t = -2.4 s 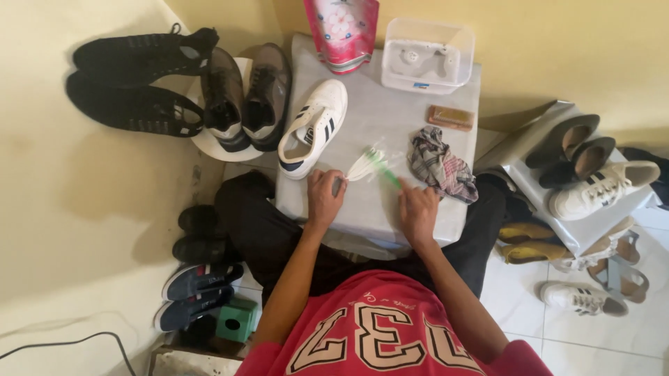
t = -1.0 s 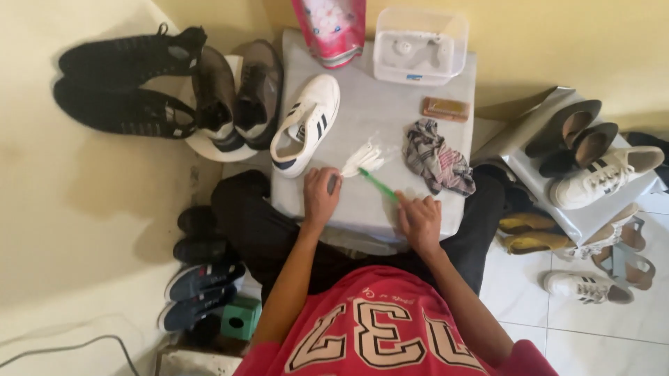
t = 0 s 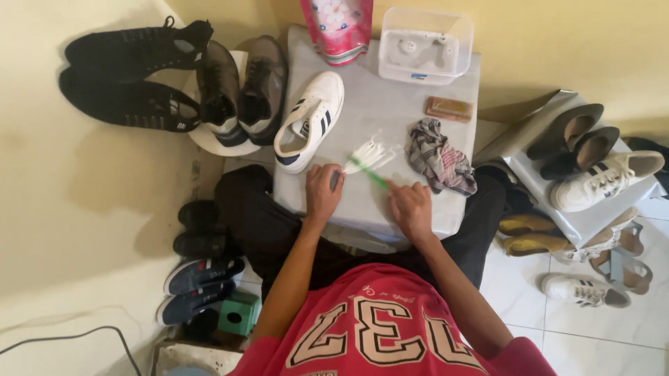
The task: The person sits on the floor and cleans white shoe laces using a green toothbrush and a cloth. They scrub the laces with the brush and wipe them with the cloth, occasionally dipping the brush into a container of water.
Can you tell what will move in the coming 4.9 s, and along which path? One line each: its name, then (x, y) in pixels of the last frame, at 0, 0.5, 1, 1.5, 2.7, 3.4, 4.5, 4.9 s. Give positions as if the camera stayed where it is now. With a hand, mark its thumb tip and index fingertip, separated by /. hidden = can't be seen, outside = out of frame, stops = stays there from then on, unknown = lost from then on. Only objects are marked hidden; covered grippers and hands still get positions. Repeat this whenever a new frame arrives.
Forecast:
white shoelace bundle: (362, 158) (360, 158) (358, 158) (363, 156) (361, 157) (340, 164) (337, 191) (330, 192)
green toothbrush: (374, 176) (383, 171) (387, 164) (368, 181) (401, 159) (397, 106) (430, 117) (360, 125)
plaid cloth: (440, 159) (440, 159) (440, 159) (440, 159) (440, 159) (429, 146) (419, 171) (386, 165)
left hand: (344, 174)/(342, 172) (343, 174)/(340, 172) (342, 174)/(339, 167) (343, 173)/(339, 172) (343, 174)/(339, 172) (337, 171)/(319, 165) (330, 194)/(314, 192) (326, 199)/(308, 196)
right hand: (386, 192)/(384, 184) (392, 186)/(394, 189) (398, 183)/(396, 179) (385, 199)/(381, 190) (409, 184)/(407, 176) (403, 137)/(407, 130) (409, 151)/(418, 158) (360, 170)/(370, 169)

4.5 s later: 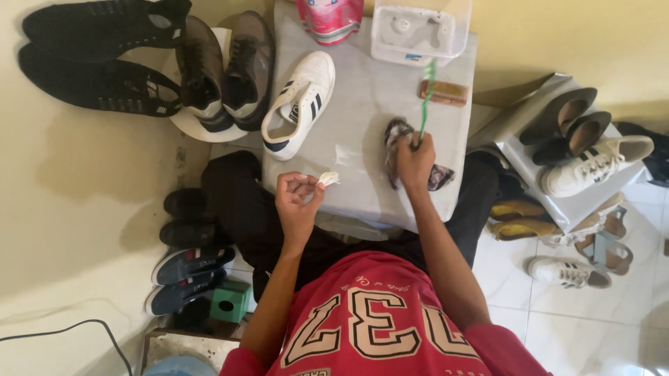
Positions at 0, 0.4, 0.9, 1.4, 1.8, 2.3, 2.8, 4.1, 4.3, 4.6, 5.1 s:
white shoelace bundle: (329, 179) (323, 180) (322, 188) (332, 188) (327, 192) (327, 182) (350, 172) (387, 123) (374, 129) (369, 131) (367, 133)
green toothbrush: (426, 102) (353, 109) (349, 109) (394, 118) (356, 157) (395, 113) (510, 116) (419, 119) (414, 114) (422, 123) (387, 141)
plaid cloth: (414, 159) (381, 152) (384, 140) (432, 147) (401, 179) (438, 147) (490, 139) (433, 141) stops
left hand: (322, 182)/(305, 180) (318, 187)/(299, 184) (318, 195)/(300, 191) (329, 195)/(312, 190) (325, 201)/(308, 196) (323, 189)/(308, 186) (346, 178)/(333, 172) (373, 135)/(367, 132) (360, 148)/(357, 147) (354, 149)/(354, 145) (352, 148)/(353, 147)
right hand: (403, 137)/(413, 144) (353, 157)/(364, 156) (346, 141)/(374, 130) (404, 155)/(417, 144) (358, 183)/(379, 176) (405, 146)/(418, 138) (495, 136)/(505, 140) (427, 139)/(439, 141) (415, 140)/(436, 142) (436, 151)/(430, 161) (402, 162)/(402, 168)

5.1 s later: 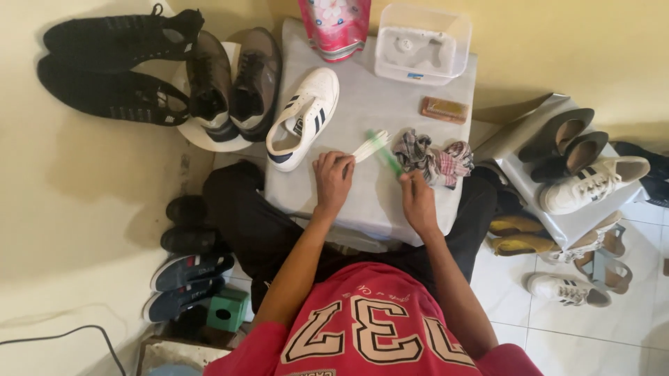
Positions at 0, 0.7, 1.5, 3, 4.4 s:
green toothbrush: (388, 156) (393, 153) (392, 159) (384, 173) (387, 163)
right hand: (402, 176)/(402, 182) (413, 176)/(408, 178) (414, 186)/(409, 187) (410, 189)/(408, 188) (416, 180)/(412, 183)

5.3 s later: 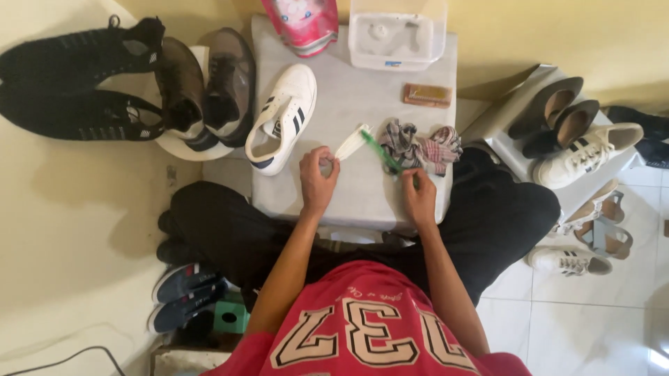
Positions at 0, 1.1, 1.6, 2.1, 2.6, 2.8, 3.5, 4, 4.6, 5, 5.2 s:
green toothbrush: (382, 153) (377, 149) (375, 148) (380, 141) (371, 155) (378, 147) (378, 151) (382, 150) (382, 154) (378, 160) (374, 164)
right hand: (406, 173)/(403, 178) (398, 173)/(395, 171) (396, 172)/(392, 171) (398, 168)/(395, 165) (395, 171)/(392, 165) (394, 170)/(390, 166) (402, 170)/(399, 173) (404, 172)/(402, 178) stops

